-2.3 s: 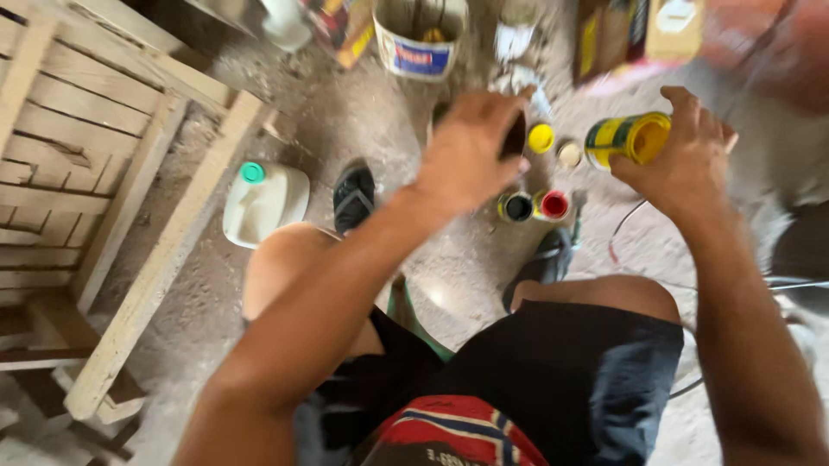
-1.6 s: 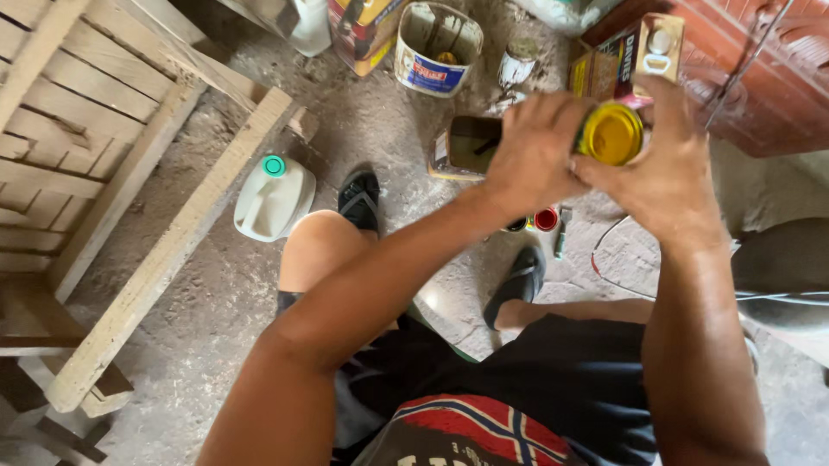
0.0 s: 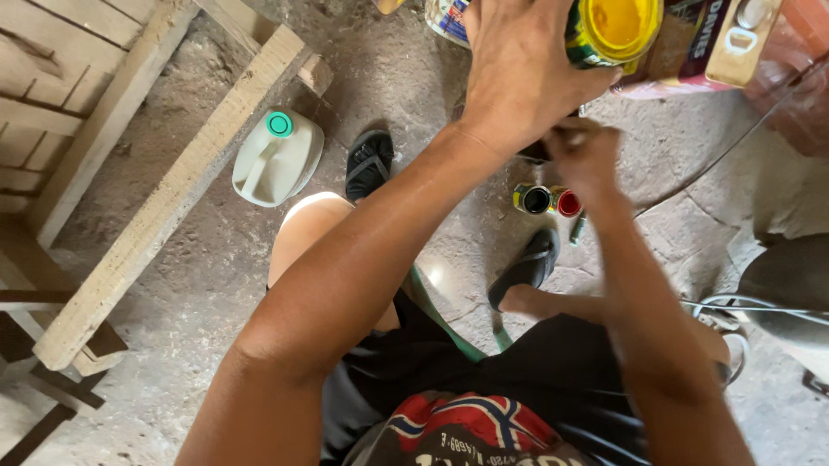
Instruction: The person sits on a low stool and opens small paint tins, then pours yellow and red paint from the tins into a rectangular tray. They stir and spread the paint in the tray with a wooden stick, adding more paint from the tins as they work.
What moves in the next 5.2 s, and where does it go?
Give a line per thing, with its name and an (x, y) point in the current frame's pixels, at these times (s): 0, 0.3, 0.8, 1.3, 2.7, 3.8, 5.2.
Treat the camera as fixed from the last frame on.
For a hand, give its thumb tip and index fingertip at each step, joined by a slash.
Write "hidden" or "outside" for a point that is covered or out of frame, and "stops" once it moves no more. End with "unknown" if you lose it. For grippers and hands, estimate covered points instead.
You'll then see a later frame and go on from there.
yellow paint tin: (614, 26) (600, 45) (585, 58) (577, 78) (589, 102) (591, 87) (590, 86)
wooden stirring stick: (565, 132) (624, 142) (639, 168) (746, 194) (715, 216) (703, 133) (704, 133)
left hand: (606, 70)/outside (590, 83)/outside (575, 104)/(582, 8) (562, 117)/(581, 35) (563, 132)/(600, 59) (570, 125)/(593, 39) (570, 125)/(594, 39)
right hand: (550, 131)/(557, 126) (635, 153)/(641, 137) (646, 171)/(658, 158) (802, 275)/(822, 270) (767, 255)/(788, 239) outside/(818, 194) outside/(799, 179)

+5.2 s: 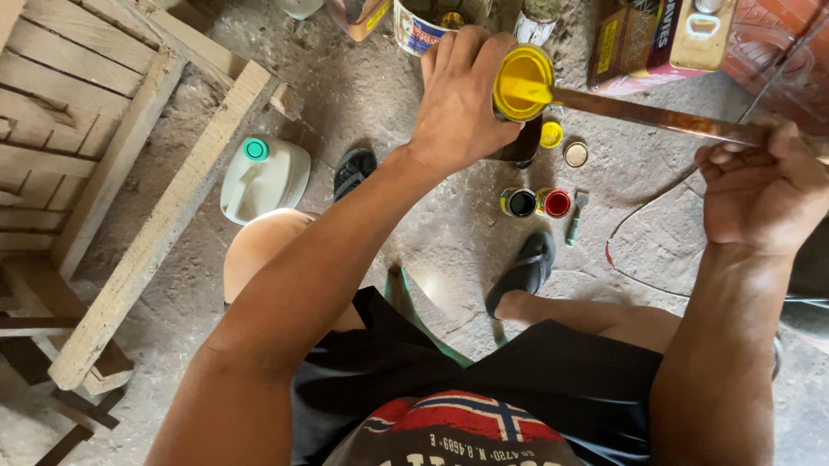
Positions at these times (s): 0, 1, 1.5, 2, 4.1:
yellow paint tin: (521, 83) hidden hidden (506, 51) (510, 40)
wooden stirring stick: (661, 118) (643, 130) (540, 130) (552, 128) hidden
right hand: (792, 140)/(760, 154) (723, 131)/(723, 137) (523, 132)/(529, 126) (532, 128)/(543, 123) (530, 125)/(539, 139)

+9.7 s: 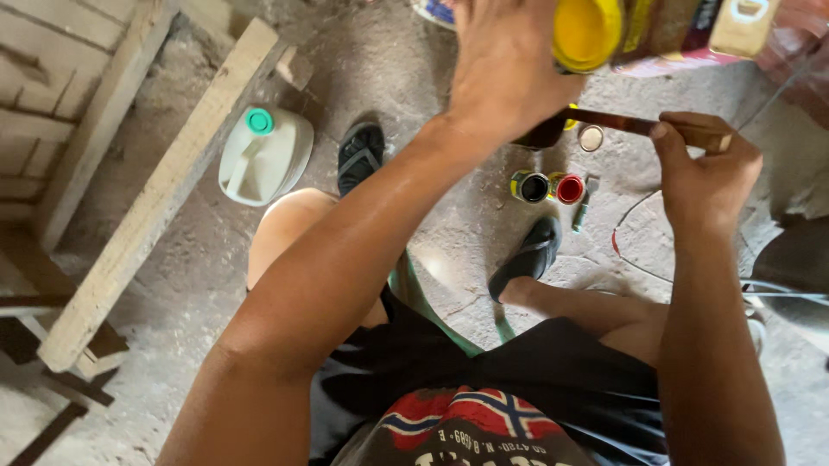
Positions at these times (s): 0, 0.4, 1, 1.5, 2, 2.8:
yellow paint tin: (586, 31) (567, 45) (544, 63) (564, 79) (561, 65) (548, 58)
wooden stirring stick: (637, 126) (621, 165) (751, 166) (670, 208) (704, 139) (686, 106)
left hand: (568, 73)/outside (563, 94)/outside (532, 101)/(541, 21) (538, 115)/(572, 37) (547, 101)/(564, 20) (536, 96)/(540, 12)
right hand: (657, 135)/(662, 122) (627, 159)/(637, 151) (781, 243)/(787, 229) (734, 245)/(737, 225) (816, 178)/(798, 191) outside/(796, 186)

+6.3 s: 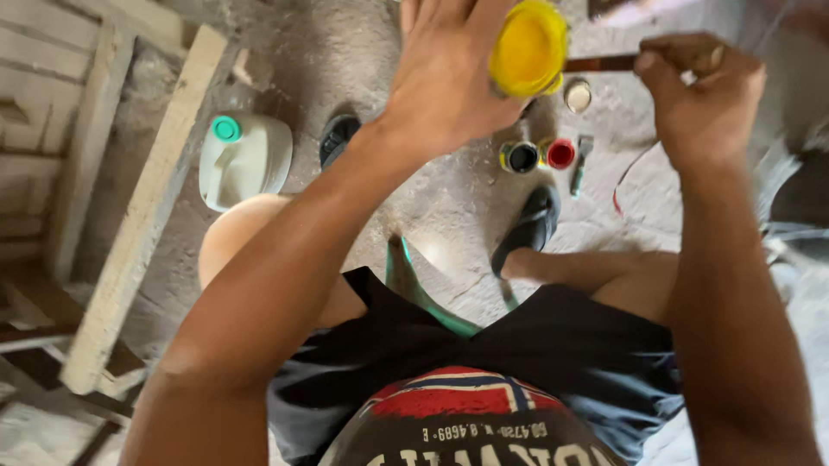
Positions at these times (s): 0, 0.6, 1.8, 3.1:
yellow paint tin: (527, 49) (476, 183) (467, 162) hidden
red paint tin: (558, 154) (558, 154) hidden (536, 191)
wooden stirring stick: (619, 62) (607, 84) (598, 87) (615, 93)
left hand: (510, 90)/outside (472, 202)/(481, 156) (459, 183)/(449, 138) (531, 211)/(550, 161)
right hand: (648, 68)/(651, 47) (627, 92)/(638, 83) (617, 98)/(613, 96) (603, 93)/(618, 78)

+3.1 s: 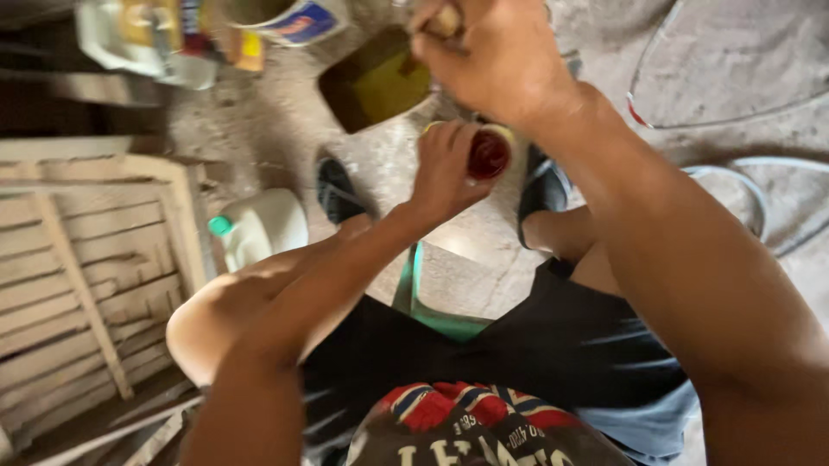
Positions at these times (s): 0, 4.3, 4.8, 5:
red paint tin: (484, 153) (262, 36) (265, 48) (274, 56)
wooden stirring stick: (438, 36) (428, 69) (379, 131) (324, 149)
left hand: (492, 175)/(477, 118) (293, 76)/(205, 10) (288, 89)/(207, 9) (296, 94)/(217, 14)
right hand: (425, 45)/(428, 21) (452, 64)/(455, 47) (463, 186)/(457, 181) (358, 220)/(359, 192)

